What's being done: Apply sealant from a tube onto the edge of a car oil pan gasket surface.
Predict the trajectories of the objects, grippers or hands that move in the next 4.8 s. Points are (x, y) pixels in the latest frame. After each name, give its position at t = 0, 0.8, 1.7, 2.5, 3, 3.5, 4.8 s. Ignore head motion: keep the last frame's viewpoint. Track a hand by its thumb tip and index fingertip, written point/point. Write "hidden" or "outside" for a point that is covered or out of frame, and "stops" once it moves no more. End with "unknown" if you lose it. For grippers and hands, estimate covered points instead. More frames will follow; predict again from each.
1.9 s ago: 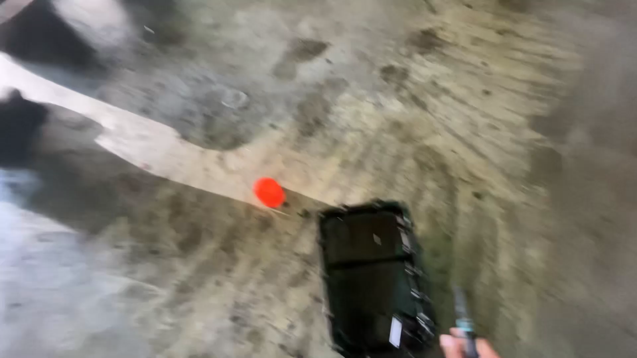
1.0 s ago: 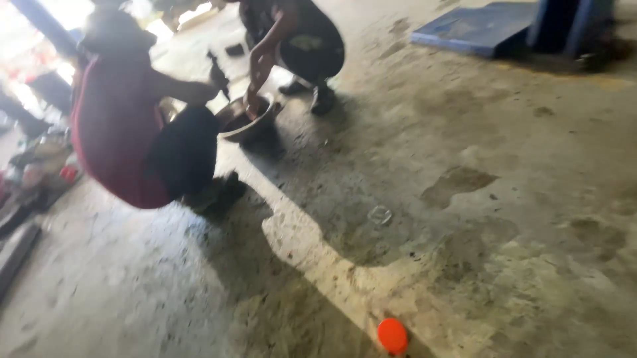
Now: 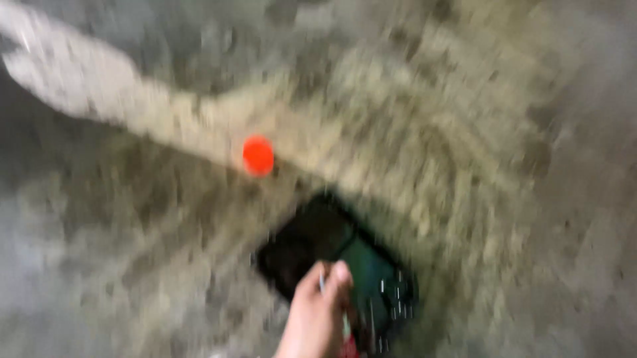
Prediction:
red and white sealant tube: (344, 326) (323, 318) (334, 309) (350, 308) (333, 311) (352, 330) (182, 313)
left hand: (347, 274)/(347, 290) (326, 286)/(318, 267) (343, 298)/(341, 261) (353, 321)/(336, 325) (343, 323)/(327, 326) (366, 350)/(344, 326) (192, 317)/(175, 326)
right hand: outside/(376, 340) outside outside outside outside/(362, 354) outside unknown

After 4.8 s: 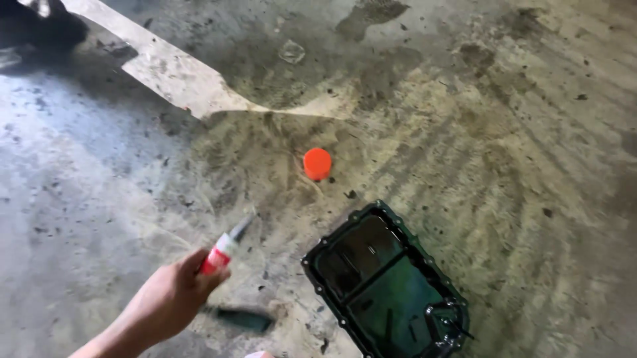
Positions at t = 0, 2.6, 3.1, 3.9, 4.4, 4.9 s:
black oil pan: (386, 286) hidden hidden (370, 278) (353, 258) (353, 258)
red and white sealant tube: (215, 262) hidden hidden (335, 308) (342, 309) (323, 269)
teal-handled pliers: hidden hidden hidden hidden (370, 324) (359, 300)

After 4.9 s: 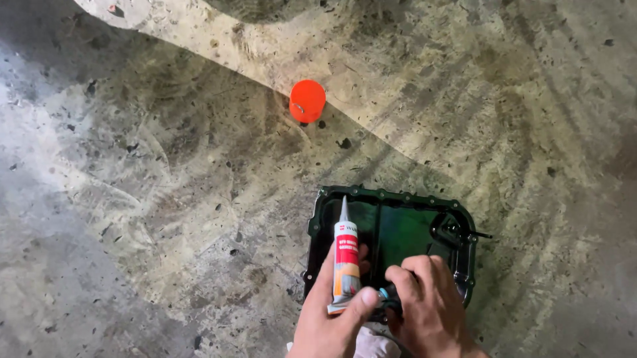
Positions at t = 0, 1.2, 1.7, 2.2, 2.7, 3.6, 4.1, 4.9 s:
red and white sealant tube: (345, 259) (337, 261) (337, 263) (336, 264) (334, 265) stops
teal-handled pliers: (385, 295) (375, 294) (375, 295) (375, 295) (373, 296) stops
left hand: (380, 301)/(353, 245) (360, 289)/(338, 244) (358, 292)/(337, 246) (358, 293)/(337, 248) (355, 293)/(335, 249) (354, 294)/(334, 251) stops
right hand: (392, 302)/(390, 270) (385, 301)/(382, 276) (383, 298)/(381, 276) (383, 302)/(379, 276) (379, 298)/(378, 275) (382, 298)/(377, 275) (381, 300)/(377, 276) (387, 299)/(377, 279)

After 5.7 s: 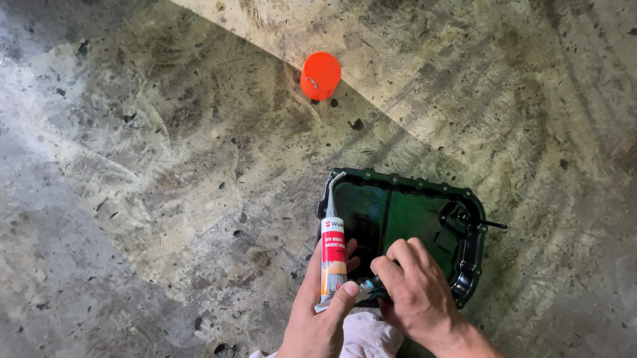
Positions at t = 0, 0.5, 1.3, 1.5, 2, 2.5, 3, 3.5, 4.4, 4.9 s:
red and white sealant tube: (333, 255) (333, 257) (334, 261) (334, 261) (333, 264) (333, 267) (335, 269) (335, 269) (335, 274) (335, 276)
teal-handled pliers: (370, 286) (370, 289) (371, 292) (371, 292) (370, 295) (370, 298) (372, 301) (372, 301) (370, 303) (371, 306)
left hand: (354, 284)/(330, 239) (355, 289)/(330, 241) (354, 292)/(329, 244) (353, 293)/(329, 245) (353, 294)/(328, 246) (354, 301)/(328, 248) (354, 303)/(328, 247) (355, 303)/(327, 251) (355, 307)/(327, 256) (355, 309)/(329, 257)
right hand: (386, 284)/(377, 265) (386, 279)/(377, 267) (386, 280)/(378, 271) (385, 281)/(378, 272) (383, 281)/(378, 276) (383, 287)/(379, 281) (387, 291)/(382, 283) (386, 292)/(381, 284) (385, 297)/(381, 287) (382, 304)/(381, 291)

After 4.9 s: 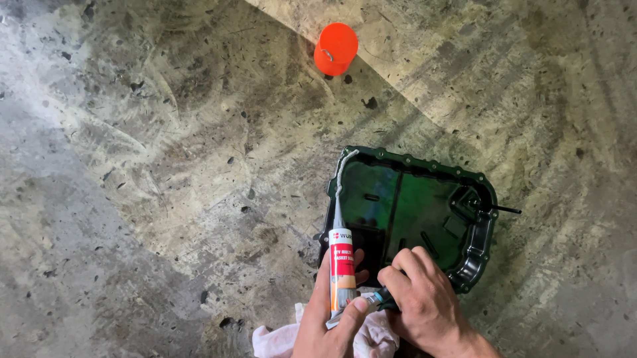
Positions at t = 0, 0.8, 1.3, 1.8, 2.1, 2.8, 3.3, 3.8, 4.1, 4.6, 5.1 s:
red and white sealant tube: (342, 267) (341, 275) (341, 280) (343, 283) (344, 286) (343, 292) (344, 296) (344, 299) (345, 303) (348, 307) (347, 312)
teal-handled pliers: (378, 298) (378, 304) (379, 308) (379, 310) (380, 314) (382, 318) (382, 323) (382, 326) (383, 328) (385, 331) (386, 335)
left hand: (362, 301)/(336, 247) (362, 308)/(335, 254) (363, 311)/(336, 257) (364, 315)/(335, 263) (365, 320)/(335, 266) (367, 323)/(335, 272) (366, 327)/(334, 275) (366, 330)/(333, 281) (366, 331)/(335, 280) (370, 339)/(339, 285) (369, 339)/(339, 285)
right hand: (389, 296)/(389, 284) (388, 303)/(388, 288) (393, 302)/(387, 290) (391, 309)/(388, 293) (391, 307)/(388, 294) (390, 318)/(388, 299) (395, 322)/(388, 301) (396, 321)/(385, 303) (394, 327)/(387, 306) (398, 330)/(391, 310) (396, 334)/(390, 314)

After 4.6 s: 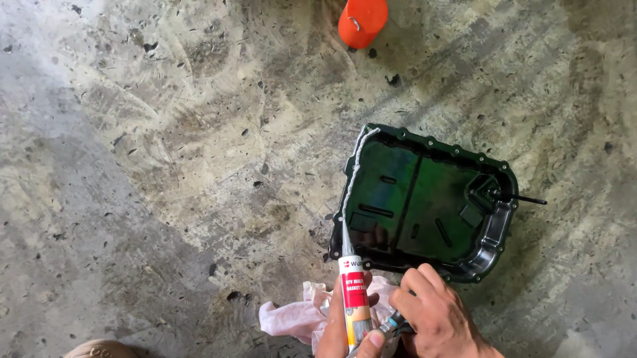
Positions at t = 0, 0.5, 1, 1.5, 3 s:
red and white sealant tube: (354, 296) (354, 302) (352, 304) (353, 305) (357, 314)
teal-handled pliers: (392, 323) (392, 327) (391, 329) (391, 330) (397, 339)
left hand: (376, 330)/(346, 273) (376, 331)/(346, 273) (375, 332)/(345, 276) (374, 333)/(346, 279) outside/(348, 308)

